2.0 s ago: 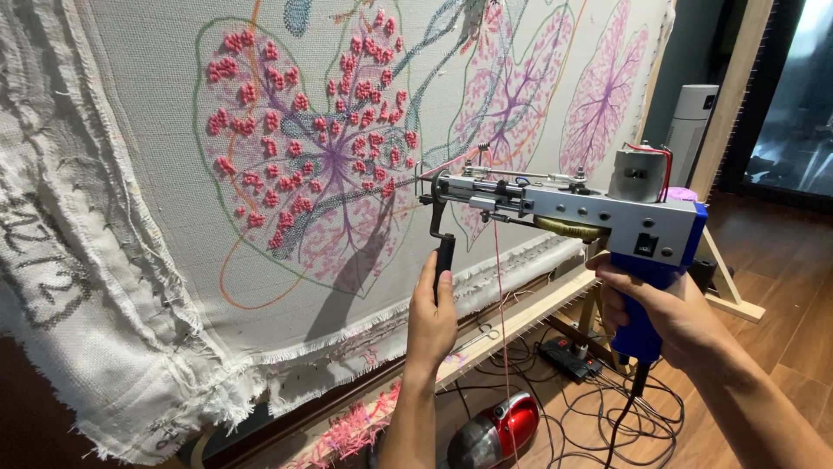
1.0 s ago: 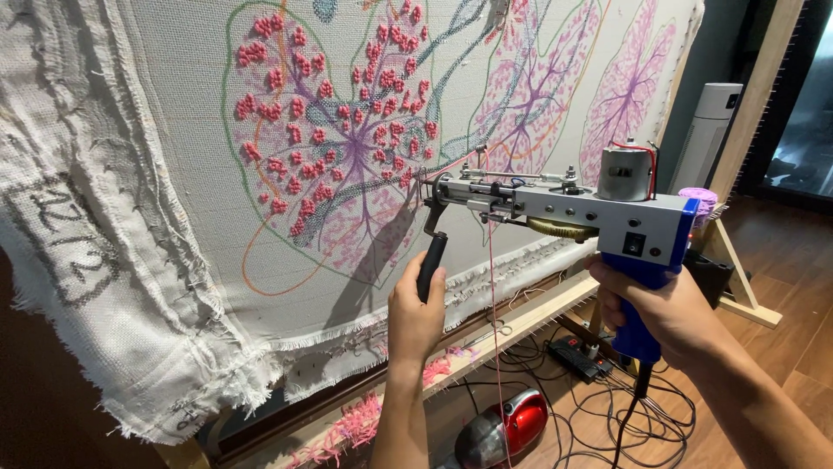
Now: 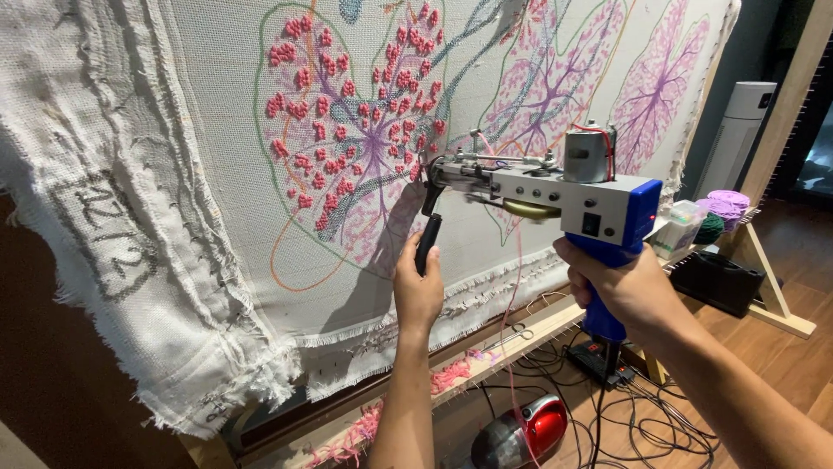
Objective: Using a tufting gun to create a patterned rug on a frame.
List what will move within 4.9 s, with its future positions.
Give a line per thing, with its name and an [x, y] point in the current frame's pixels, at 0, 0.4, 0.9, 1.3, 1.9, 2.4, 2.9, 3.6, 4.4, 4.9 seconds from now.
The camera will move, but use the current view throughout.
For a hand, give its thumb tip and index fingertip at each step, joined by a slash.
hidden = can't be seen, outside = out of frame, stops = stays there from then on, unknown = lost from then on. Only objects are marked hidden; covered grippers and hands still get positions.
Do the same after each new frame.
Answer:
blue and silver tufting gun: [564, 201] [623, 205] [672, 217] [641, 219] [592, 211] [558, 211] [569, 200] [653, 218] [603, 215] [556, 207]
left hand: [438, 252]/[429, 235] [513, 237]/[515, 238] [534, 255]/[532, 254] [515, 276]/[512, 278] [501, 251]/[497, 250] [478, 235]/[472, 234] [483, 229]/[475, 224] [529, 257]/[522, 261] [512, 254]/[504, 258] [490, 229]/[487, 228]
right hand: [559, 246]/[575, 263] [629, 263]/[619, 263] [671, 281]/[652, 267] [651, 283]/[643, 282] [594, 268]/[588, 266] [548, 261]/[554, 272] [559, 249]/[564, 256] [657, 281]/[644, 266] [607, 272]/[597, 271] [558, 259]/[568, 265]

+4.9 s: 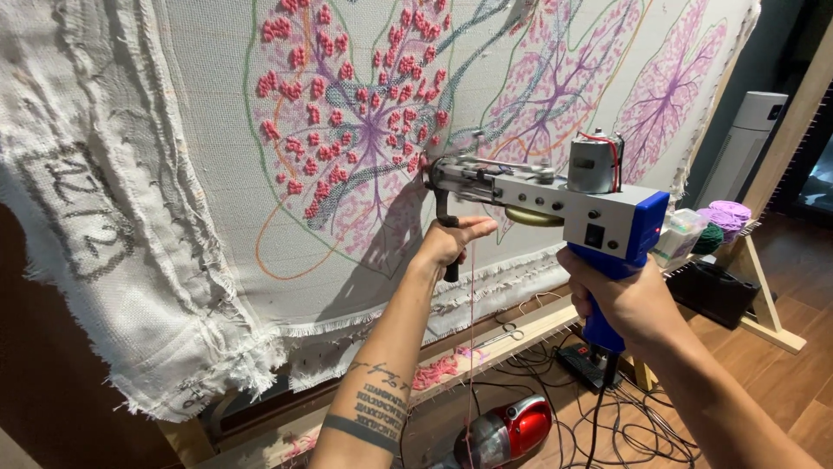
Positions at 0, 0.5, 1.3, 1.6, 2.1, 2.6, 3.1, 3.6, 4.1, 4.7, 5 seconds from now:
blue and silver tufting gun: [566, 208] [571, 198] [679, 230] [717, 235] [769, 233] [674, 241] [647, 230] [562, 208] [565, 198] [628, 216] [679, 239]
left hand: [495, 226]/[491, 225] [489, 216]/[488, 213] [548, 235]/[539, 238] [566, 232]/[570, 231] [578, 249]/[574, 245] [545, 276]/[538, 277] [531, 262]/[527, 262] [492, 225]/[492, 224] [485, 212]/[486, 217] [520, 230]/[525, 231] [545, 234]/[545, 239]
right hand: [565, 263]/[575, 269] [564, 251]/[575, 261] [672, 291]/[669, 277] [703, 301]/[694, 286] [754, 302]/[724, 283] [672, 300]/[654, 293] [646, 288]/[631, 283] [562, 259]/[571, 263] [557, 252]/[558, 252] [625, 275]/[609, 264] [673, 298]/[663, 286]

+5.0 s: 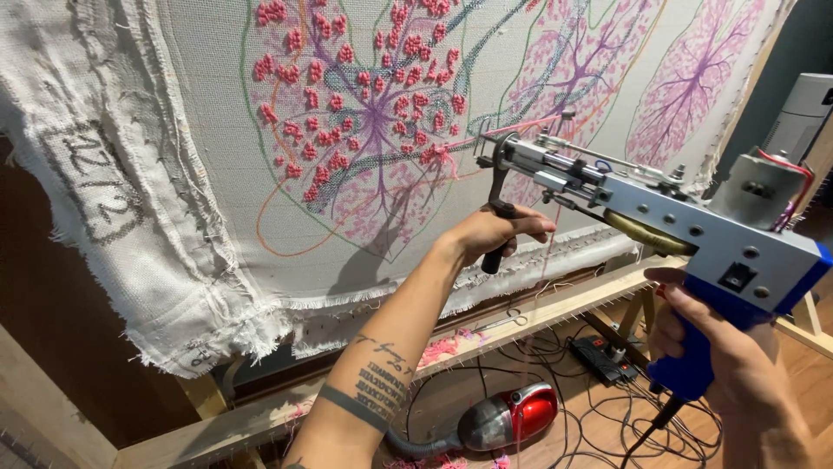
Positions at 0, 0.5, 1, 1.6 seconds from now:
blue and silver tufting gun: [690, 234] [689, 227] [774, 219] [793, 222]
left hand: [548, 224]/[549, 229] [555, 232]/[573, 225] [598, 225]/[603, 226] [482, 157]/[481, 138]
right hand: [676, 297]/[668, 284] [683, 278]/[666, 273] [759, 272]/[717, 261] [772, 276]/[741, 263]

